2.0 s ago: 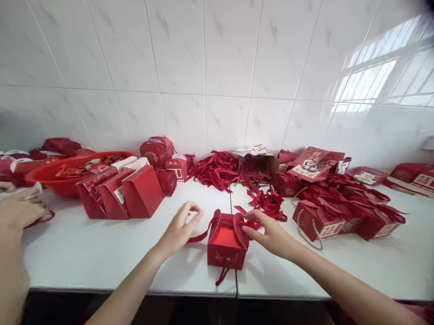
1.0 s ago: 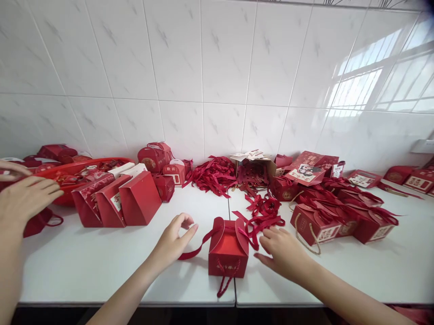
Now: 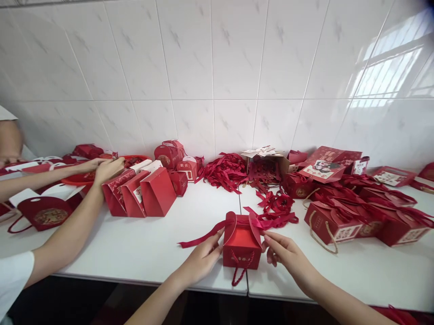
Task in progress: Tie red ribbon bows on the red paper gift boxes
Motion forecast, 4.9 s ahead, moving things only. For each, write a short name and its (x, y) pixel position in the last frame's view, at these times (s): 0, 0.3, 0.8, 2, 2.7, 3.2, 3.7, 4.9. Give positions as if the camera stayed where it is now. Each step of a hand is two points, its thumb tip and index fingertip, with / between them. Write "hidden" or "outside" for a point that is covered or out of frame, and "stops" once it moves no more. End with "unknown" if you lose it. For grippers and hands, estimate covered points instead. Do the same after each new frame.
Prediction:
long red satin ribbon: (241, 222) (241, 222) (241, 222) (244, 218) (245, 169) (236, 185) (241, 204) (245, 228)
left hand: (227, 242)/(234, 228) (225, 244)/(230, 229) (220, 241)/(221, 226) (224, 169)/(230, 169) (246, 174)/(245, 189) (231, 173)/(233, 189) (198, 199)/(188, 209) (223, 244)/(222, 249)
right hand: (264, 235)/(257, 240) (260, 245)/(253, 235) (261, 247)/(253, 231) (271, 170)/(264, 170) (250, 174)/(248, 180) (257, 186)/(242, 188) (296, 196)/(288, 195) (271, 227)/(276, 239)

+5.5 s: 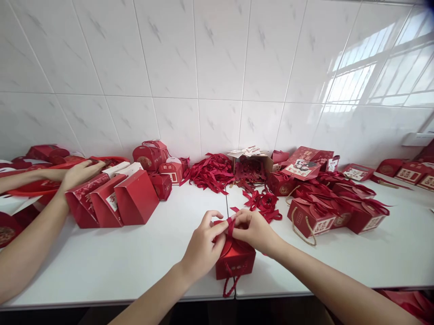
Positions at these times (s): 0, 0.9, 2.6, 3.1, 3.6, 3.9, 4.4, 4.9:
red cube gift box with cord handle: (235, 254) (233, 251) hidden (335, 177) stops
long red satin ribbon: (231, 226) (229, 232) hidden hidden (333, 167) stops
plain red tapered gift box: (137, 198) (137, 198) (137, 198) (138, 191) (156, 202) (204, 200) (196, 193) (191, 188)
left hand: (222, 231)/(232, 232) (208, 229)/(212, 231) (187, 223)/(185, 215) (156, 209)/(138, 197) (153, 194)/(135, 181) (199, 194)/(181, 173) (197, 193)/(199, 195) (196, 194)/(200, 196)
right hand: (231, 233)/(233, 237) (250, 233)/(251, 234) unknown

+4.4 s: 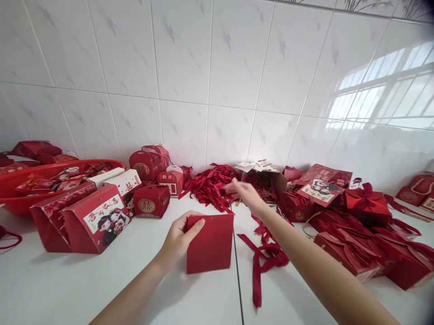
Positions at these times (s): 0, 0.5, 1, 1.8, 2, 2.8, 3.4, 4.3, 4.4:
plain red tapered gift box: (210, 243) (206, 239) (203, 251) (209, 251) (210, 250) (210, 255) (206, 248) (206, 258) (210, 246)
white illustrated wedding card: hidden (246, 166) (219, 226) (210, 233) (211, 234) (207, 239) (203, 234) (206, 247) (215, 243)
short red ribbon handle: hidden hidden hidden hidden hidden hidden (259, 198) (248, 192) (237, 196)
left hand: (203, 220)/(205, 221) (201, 221)/(206, 222) (199, 221)/(202, 224) (199, 226)/(194, 217) (200, 225)/(198, 217) (206, 227)/(201, 223) (204, 224)/(200, 220) (207, 235)/(208, 232) (209, 248)/(216, 244)
right hand: (231, 182)/(228, 190) (245, 163)/(244, 165) (232, 231)/(240, 239) (215, 222)/(216, 216) (216, 222)/(217, 216) (213, 224)/(216, 220) (255, 189)/(254, 190) (247, 185)/(249, 184) (242, 200)/(244, 197)

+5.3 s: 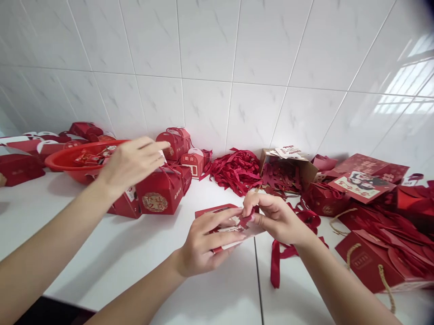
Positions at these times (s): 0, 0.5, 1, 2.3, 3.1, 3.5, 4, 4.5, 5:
plain red tapered gift box: (220, 226) (227, 228) (226, 235) (224, 229) (234, 229) (232, 230) (228, 233) (232, 235) (231, 234)
white illustrated wedding card: (229, 230) (230, 219) (227, 221) (224, 223) (235, 228) (230, 230) (228, 238) (231, 238) (230, 235)
short red ribbon handle: (247, 219) (252, 200) (239, 206) (242, 214) (258, 212) (251, 226) (255, 244) (256, 244) (254, 232)
left hand: (235, 239)/(247, 239) (228, 216)/(231, 212) (228, 211)/(229, 206) (226, 215)/(221, 213) (238, 237)/(235, 235) (239, 244)/(237, 240) (242, 258)/(241, 251) (241, 255)/(240, 250) (237, 246)/(237, 241)
right hand: (248, 215)/(246, 218) (258, 198)/(256, 197) (239, 211)/(235, 212) (243, 221)/(240, 206) (267, 205)/(264, 195) (246, 224)/(238, 222) (247, 246)/(238, 248) (250, 238)/(242, 248) (247, 228)/(233, 227)

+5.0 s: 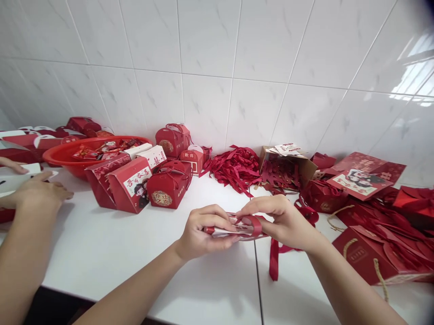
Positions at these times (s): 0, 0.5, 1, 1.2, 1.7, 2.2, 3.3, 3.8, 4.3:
plain red tapered gift box: (232, 227) (229, 230) (221, 217) (222, 217) (225, 217) (228, 216) (238, 241) (326, 201) (391, 171)
white illustrated wedding card: (231, 228) (226, 229) (224, 219) (224, 218) (224, 222) (224, 219) (245, 236) hidden hidden
short red ribbon handle: (255, 225) (256, 228) (252, 227) (252, 227) (252, 225) (247, 224) (251, 214) (318, 191) (429, 152)
left hand: (237, 239)/(238, 234) (238, 237)/(236, 232) (236, 227)/(232, 227) (235, 226)/(231, 226) (234, 227)/(238, 217) (233, 226)/(233, 222) (224, 228)/(230, 202) (234, 215)/(231, 197) (233, 215)/(230, 195)
right hand: (248, 222)/(234, 220) (247, 227)/(233, 224) (248, 232)/(235, 227) (242, 223)/(236, 228) (241, 224)/(235, 228) (240, 223)/(234, 226) (252, 224)/(258, 224) unknown

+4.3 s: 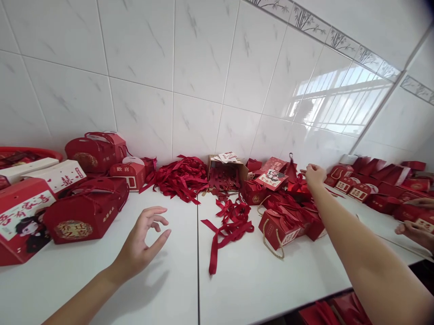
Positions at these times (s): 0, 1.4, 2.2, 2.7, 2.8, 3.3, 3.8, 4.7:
small red gift box with gold emblem: (87, 210) (153, 233) (170, 246) (162, 238) (150, 186) stops
red gift box with cartoon couple: (20, 221) (20, 221) (20, 221) (20, 221) (20, 221) (31, 222) (173, 231) (164, 232)
left hand: (169, 230)/(165, 212) (146, 232)/(138, 205) (155, 218)/(160, 214) (147, 214)/(147, 223) (127, 207)/(125, 206) (28, 203)/outside (168, 217)/(153, 191) (163, 216)/(162, 216)
right hand: (305, 161)/(305, 161) (187, 223)/(184, 219) (187, 216)/(185, 219) (193, 300)/(176, 301) (179, 295)/(171, 292) (167, 242)/(160, 226) (179, 213)/(179, 214) (209, 196)/(208, 195)

